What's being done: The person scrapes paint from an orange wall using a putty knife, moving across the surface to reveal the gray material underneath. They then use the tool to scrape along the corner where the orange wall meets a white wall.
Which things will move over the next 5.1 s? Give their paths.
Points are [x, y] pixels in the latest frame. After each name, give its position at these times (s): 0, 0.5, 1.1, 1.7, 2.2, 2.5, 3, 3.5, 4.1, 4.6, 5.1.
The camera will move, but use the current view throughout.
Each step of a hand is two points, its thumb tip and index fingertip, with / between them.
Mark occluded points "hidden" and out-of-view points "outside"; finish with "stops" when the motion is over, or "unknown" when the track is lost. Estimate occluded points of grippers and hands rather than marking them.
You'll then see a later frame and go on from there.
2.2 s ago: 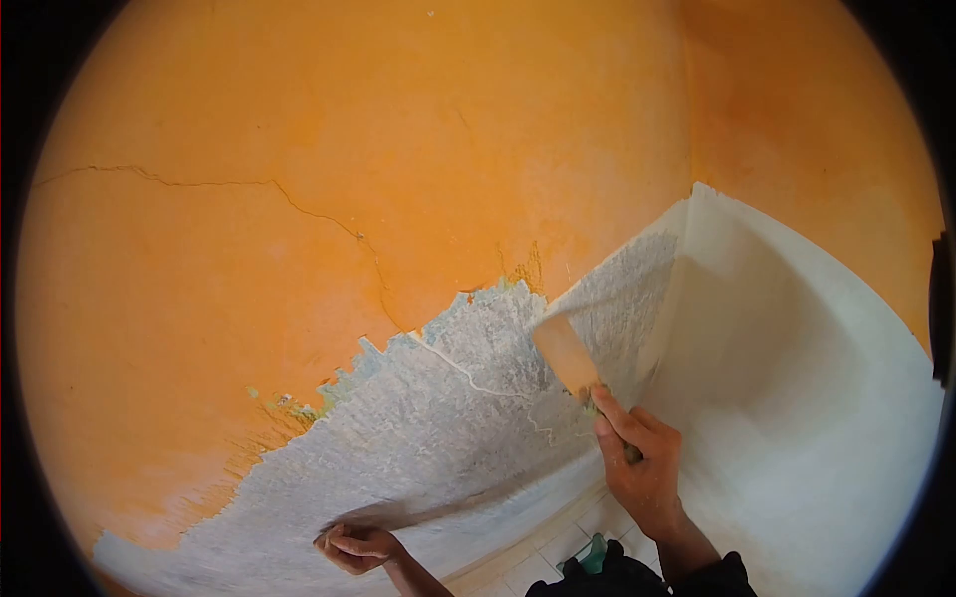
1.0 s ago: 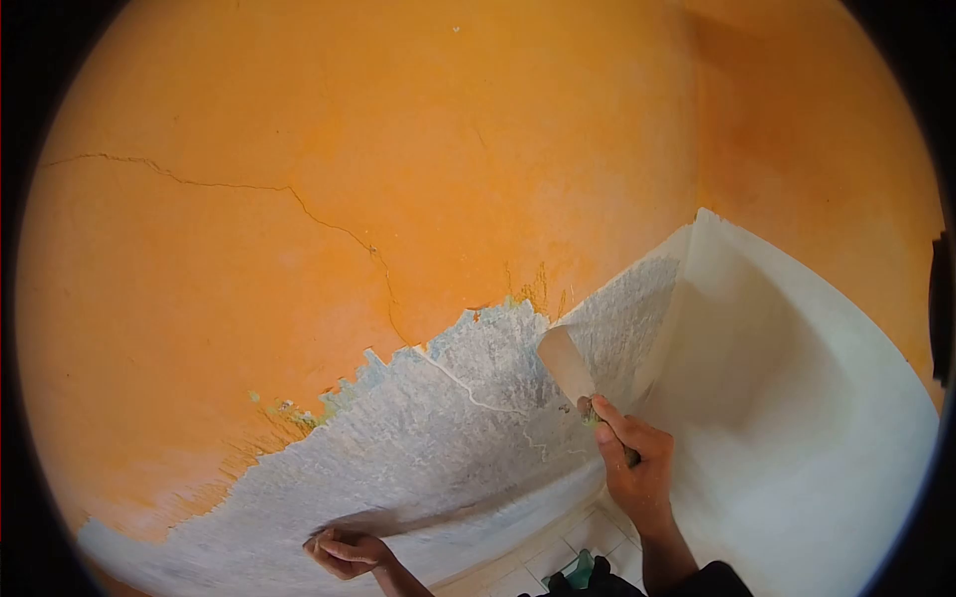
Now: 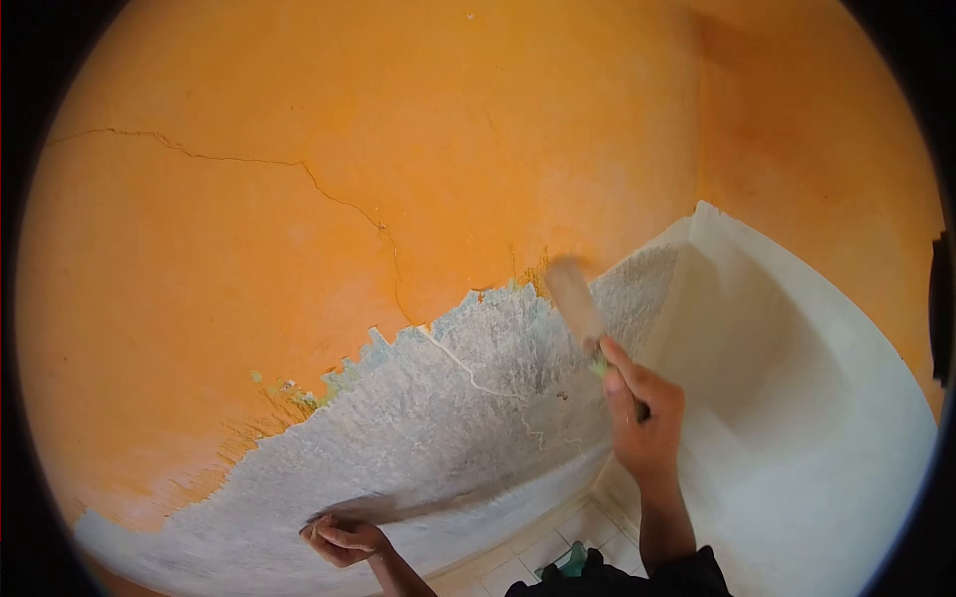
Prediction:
putty knife with green handle: [590, 337] [585, 378] [588, 375] [577, 389] [597, 368] [594, 385] [597, 364] [599, 364] [607, 327] [603, 367] [602, 369]
right hand: [602, 390]/[603, 354] [600, 424]/[600, 388] [607, 414]/[608, 378] [594, 426]/[595, 391] [612, 411]/[614, 375] [613, 416]/[613, 380] [613, 393]/[614, 359] [611, 389]/[613, 356] [619, 387]/[619, 353] [621, 403]/[619, 373] [615, 400]/[614, 369]

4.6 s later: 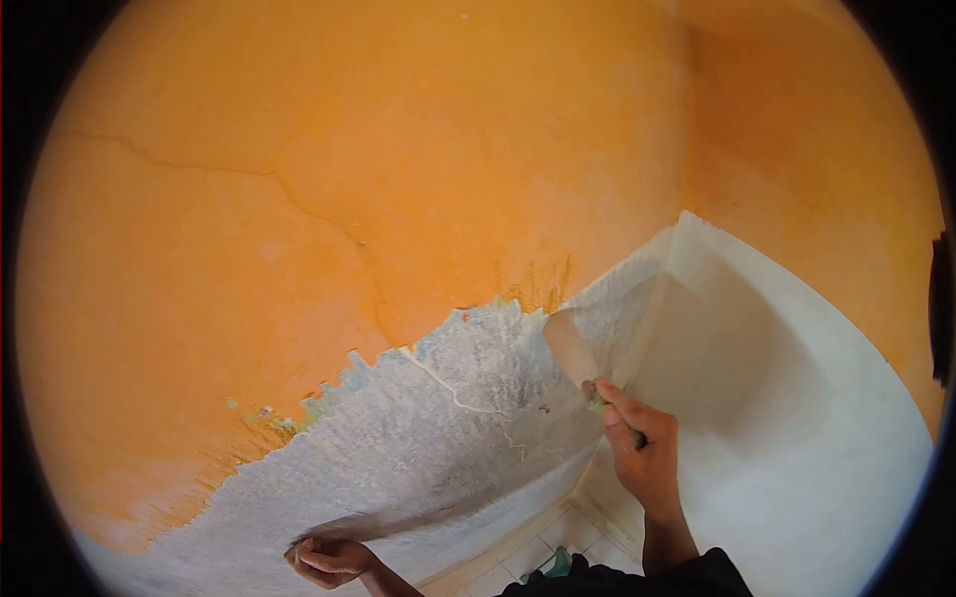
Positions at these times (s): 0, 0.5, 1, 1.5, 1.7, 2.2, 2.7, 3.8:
right hand: [607, 417]/[605, 387] [602, 414]/[600, 383] [601, 415]/[599, 382] [602, 419]/[603, 385] [606, 415]/[606, 383] [602, 419]/[601, 387] [605, 411]/[602, 380] [588, 412]/[588, 377]

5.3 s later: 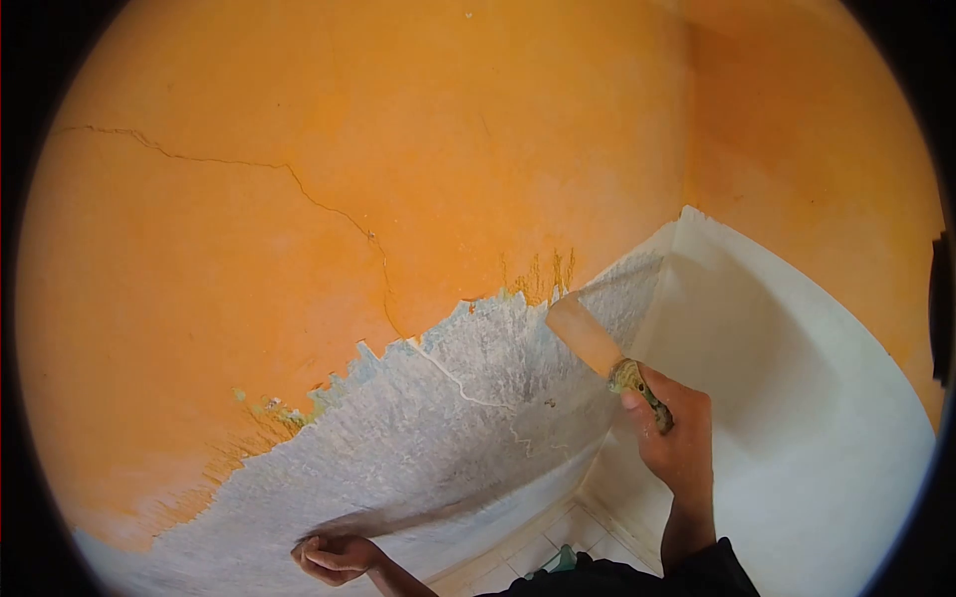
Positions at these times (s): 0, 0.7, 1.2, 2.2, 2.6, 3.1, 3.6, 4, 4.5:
putty knife with green handle: [612, 364] [603, 351] [602, 355] [598, 386] [596, 365] [581, 367] [583, 383] [588, 368] [577, 378]
right hand: [625, 399]/[628, 370] [615, 395]/[622, 364] [615, 395]/[618, 367] [610, 415]/[615, 386] [609, 404]/[617, 369] [593, 404]/[602, 370] [597, 419]/[606, 386] [594, 405]/[601, 377] [596, 412]/[606, 383]

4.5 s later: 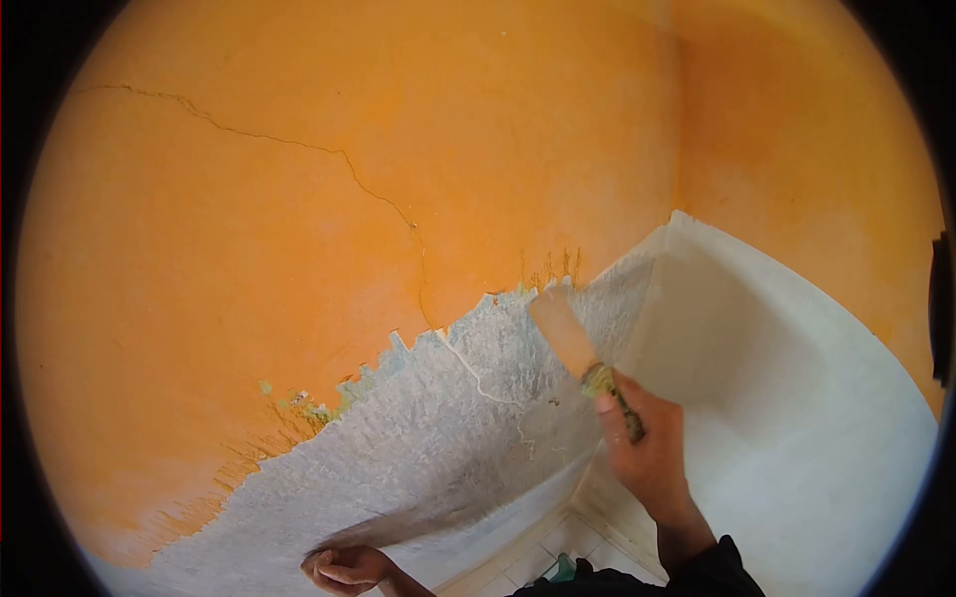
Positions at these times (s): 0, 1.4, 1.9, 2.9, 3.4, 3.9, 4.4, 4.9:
putty knife with green handle: [589, 367] [565, 386] [564, 389] [558, 371] [595, 349] [618, 357] [611, 343] [598, 358]
left hand: [321, 566]/[328, 555] [325, 567]/[332, 555] [327, 568]/[336, 559] [581, 378]/[596, 368] [565, 364]/[621, 372] [587, 366]/[644, 366] [582, 352]/[634, 360] [573, 374]/[620, 378]
right hand: [610, 397]/[615, 371] [582, 417]/[587, 392] [579, 410]/[582, 391] [612, 416]/[596, 376] [575, 376]/[608, 338] stops

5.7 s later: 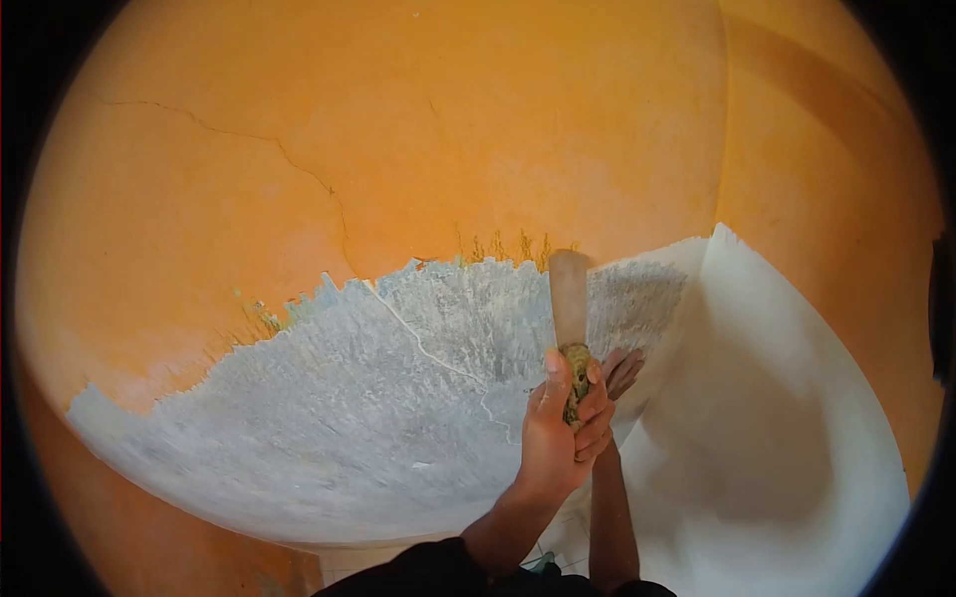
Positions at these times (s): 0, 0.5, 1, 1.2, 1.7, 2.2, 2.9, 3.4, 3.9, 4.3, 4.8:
putty knife with green handle: [572, 346] [560, 350] [560, 347] [563, 342] [567, 349] [561, 368] [562, 362] [552, 374] [560, 365] [559, 360] [545, 369]
left hand: [533, 370]/[585, 391] [524, 372]/[573, 391] [531, 365]/[582, 381] [534, 354]/[588, 373] [539, 376]/[587, 389] [540, 380]/[586, 392] [537, 375]/[586, 392] [521, 384]/[575, 403] [535, 363]/[588, 383] [537, 372]/[590, 389] [514, 379]/[565, 399]
right hand: [556, 392]/[620, 356] [538, 403]/[604, 372] [540, 405]/[606, 371] unknown

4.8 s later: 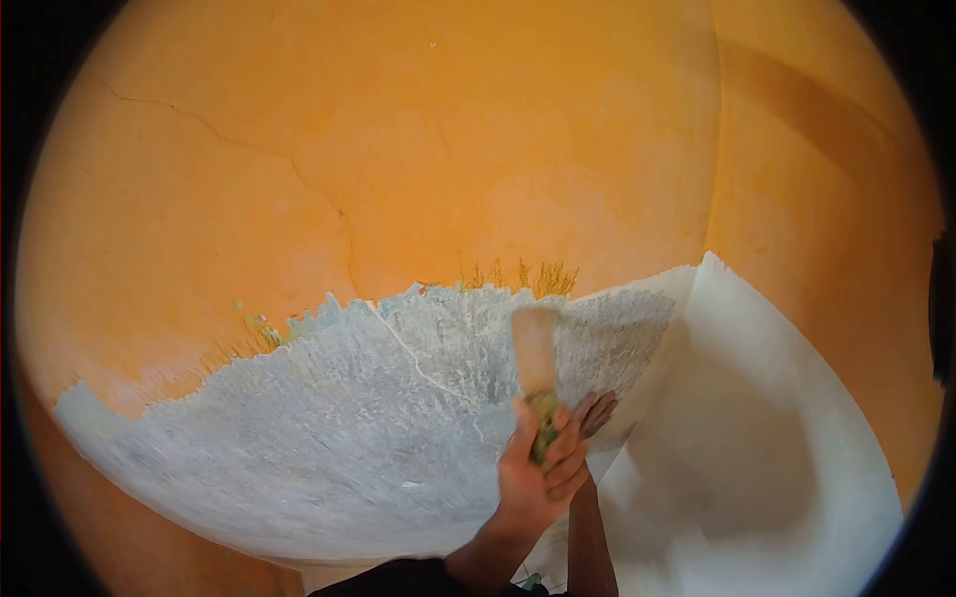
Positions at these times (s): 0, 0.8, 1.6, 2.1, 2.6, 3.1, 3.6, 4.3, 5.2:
putty knife with green handle: [539, 391] [527, 382] [528, 387] [536, 383] [553, 376] [566, 370] [556, 372] [548, 387] [574, 367]
left hand: [509, 401]/[558, 420] [496, 389]/[547, 408] [499, 397]/[553, 415] [509, 394]/[560, 411] [521, 380]/[570, 409] [535, 365]/[571, 401] [521, 376]/[555, 412] [521, 382]/[560, 414] [541, 367]/[579, 398]

